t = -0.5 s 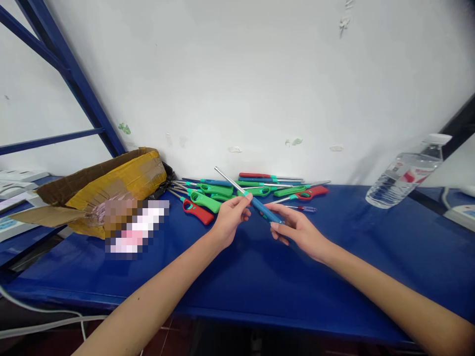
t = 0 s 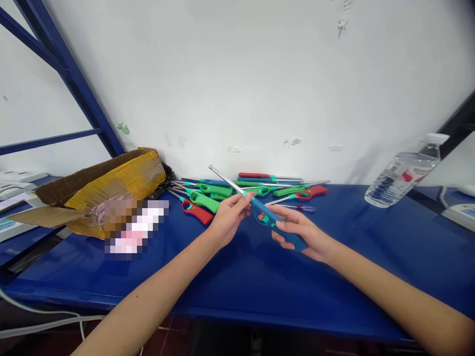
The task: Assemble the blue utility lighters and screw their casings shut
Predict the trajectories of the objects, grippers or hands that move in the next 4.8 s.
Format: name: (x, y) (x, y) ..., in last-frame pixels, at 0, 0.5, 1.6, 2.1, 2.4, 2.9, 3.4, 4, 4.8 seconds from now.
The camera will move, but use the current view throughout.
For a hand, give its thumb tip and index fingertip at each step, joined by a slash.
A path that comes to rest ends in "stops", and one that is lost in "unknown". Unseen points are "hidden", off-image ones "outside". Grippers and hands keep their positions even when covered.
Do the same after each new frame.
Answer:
blue utility lighter: (263, 213) (267, 214) (269, 214) (215, 184) (200, 190) (202, 192) (209, 188) (207, 195) (207, 195)
red utility lighter: (300, 196) (300, 196) (300, 196) (300, 196) (300, 196) (300, 196) (298, 196) (301, 198) (262, 234)
left hand: (252, 194)/(256, 196) (256, 196)/(263, 192) (263, 201)/(264, 203) (214, 172)/(208, 180) (196, 177)/(195, 185) (194, 187)/(188, 188) (213, 184)/(213, 183) (254, 212)/(256, 211) (257, 220)/(259, 216)
right hand: (275, 225)/(264, 210) (284, 219)/(266, 210) (272, 217)/(260, 203) (273, 211)/(266, 207) (271, 215)/(264, 213) (288, 195)/(282, 194) (308, 197)/(299, 194) (309, 198)/(309, 200) (275, 225)/(268, 218)

